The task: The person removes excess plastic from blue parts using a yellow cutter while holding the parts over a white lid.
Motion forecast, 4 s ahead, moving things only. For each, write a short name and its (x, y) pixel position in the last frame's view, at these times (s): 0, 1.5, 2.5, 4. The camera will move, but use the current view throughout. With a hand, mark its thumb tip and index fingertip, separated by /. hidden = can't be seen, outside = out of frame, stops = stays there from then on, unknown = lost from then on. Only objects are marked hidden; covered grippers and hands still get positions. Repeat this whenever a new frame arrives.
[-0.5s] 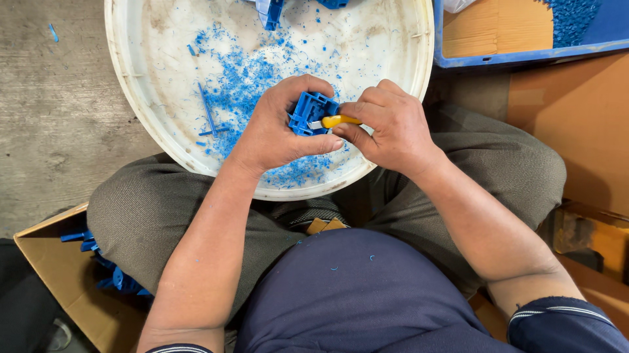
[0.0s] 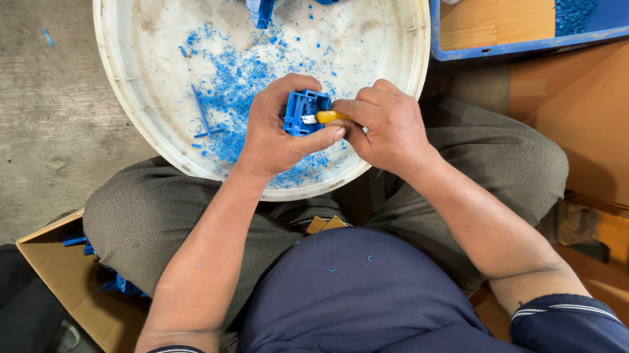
blue plastic part: (306, 113) (310, 117) (289, 93) (339, 132)
yellow cutter: (330, 117) (331, 125) (371, 82) (342, 88)
left hand: (340, 133)/(319, 97) (340, 147)/(325, 102) (325, 109)/(295, 64) (338, 98)/(340, 100)
right hand: (343, 127)/(334, 109) (333, 132)/(337, 120) (372, 86)/(361, 95) (335, 115)/(327, 118)

